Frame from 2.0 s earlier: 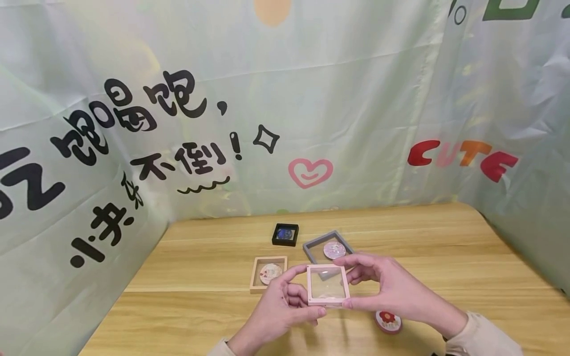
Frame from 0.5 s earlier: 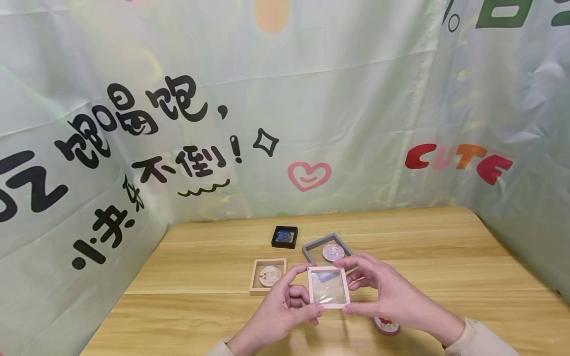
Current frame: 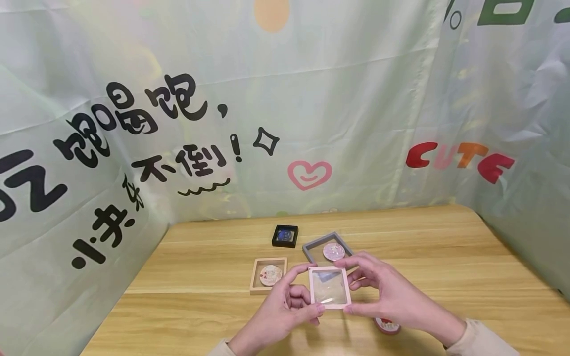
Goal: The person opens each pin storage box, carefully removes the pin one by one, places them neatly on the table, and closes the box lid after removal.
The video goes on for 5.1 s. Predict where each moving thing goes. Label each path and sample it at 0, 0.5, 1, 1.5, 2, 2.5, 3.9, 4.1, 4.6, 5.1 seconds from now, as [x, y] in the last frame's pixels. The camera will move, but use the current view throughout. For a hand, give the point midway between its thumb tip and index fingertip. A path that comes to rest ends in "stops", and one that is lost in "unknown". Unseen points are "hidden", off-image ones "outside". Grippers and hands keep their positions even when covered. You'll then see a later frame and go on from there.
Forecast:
pink square display box: [330, 287] [330, 287] [330, 288] [334, 286] [337, 285] [340, 286] [361, 266] [368, 263] [387, 255] [398, 250]
right hand: [343, 288] [343, 288] [342, 289] [339, 289] [340, 289] [344, 289] [365, 268] [372, 265] [391, 255] [403, 251]

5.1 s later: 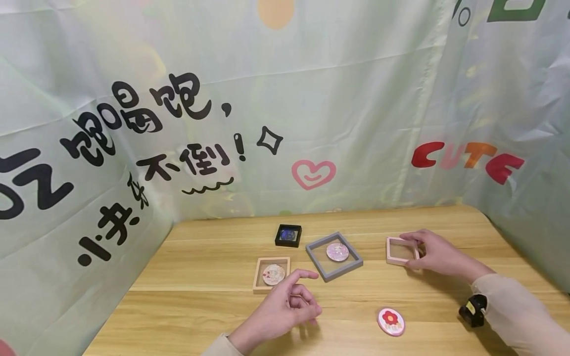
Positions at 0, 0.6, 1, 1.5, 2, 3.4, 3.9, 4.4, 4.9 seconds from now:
left hand: [325, 296] [324, 295] [324, 294] [324, 284] [325, 275] [323, 265] stops
right hand: [408, 252] [414, 249] [414, 247] [397, 240] [368, 245] [342, 256] [341, 257] [342, 258] [345, 261]

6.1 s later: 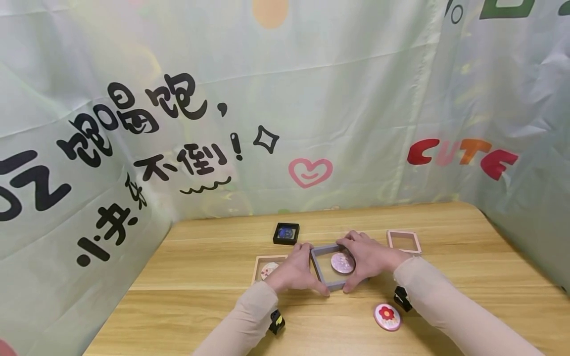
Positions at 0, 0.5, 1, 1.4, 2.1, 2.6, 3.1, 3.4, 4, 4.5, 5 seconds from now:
gray hinged display box: [337, 267] [339, 268] [336, 266] [334, 265] [332, 270] [330, 277] [324, 284] stops
round lilac patterned pin: [343, 262] [345, 264] [343, 263] [342, 261] [339, 265] [337, 273] [331, 280] stops
left hand: [328, 273] [328, 272] [326, 269] [322, 266] [317, 270] [311, 277] [311, 283] [311, 285] stops
right hand: [345, 267] [346, 269] [344, 267] [342, 265] [337, 267] [333, 274] [328, 282] [326, 284] stops

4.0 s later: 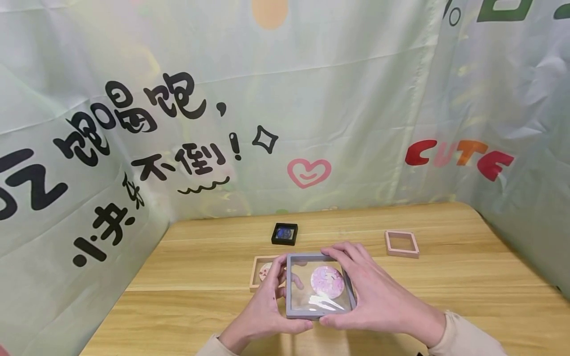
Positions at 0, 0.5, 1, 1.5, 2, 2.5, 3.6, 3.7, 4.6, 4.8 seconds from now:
gray hinged display box: [320, 286] [320, 286] [320, 286] [321, 285] [321, 283] [321, 283] [323, 275] [324, 274] stops
right hand: [322, 285] [323, 285] [324, 285] [324, 284] [324, 275] [326, 259] [332, 221] [333, 219] [337, 215] [340, 215]

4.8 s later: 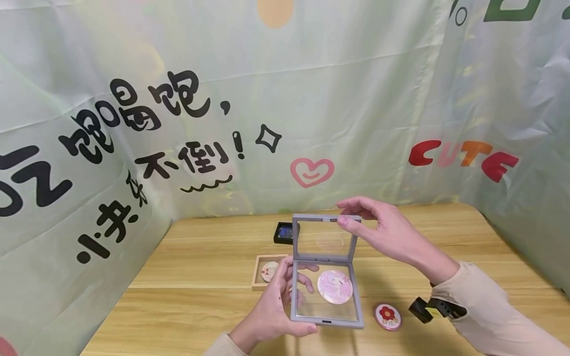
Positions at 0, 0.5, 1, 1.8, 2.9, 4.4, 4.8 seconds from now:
gray hinged display box: [325, 270] [323, 267] [321, 265] [321, 264] [320, 263] stops
right hand: [344, 215] [356, 217] [369, 242] [340, 283] [327, 289] [326, 283] [331, 282]

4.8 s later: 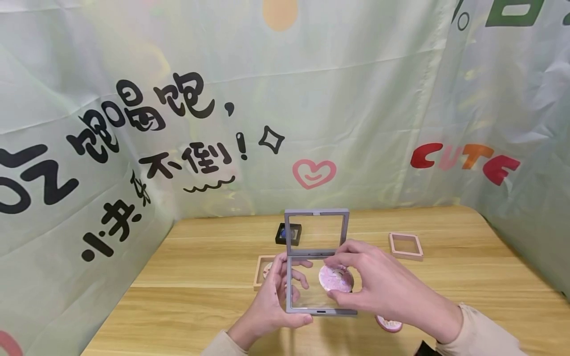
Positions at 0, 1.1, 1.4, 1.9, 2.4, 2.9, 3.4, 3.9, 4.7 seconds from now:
round lilac patterned pin: [335, 279] [364, 279] [366, 286] [363, 300] [360, 308] [357, 312] [355, 314] stops
right hand: [333, 282] [360, 284] [362, 290] [358, 304] [356, 312] [355, 321] [357, 324] stops

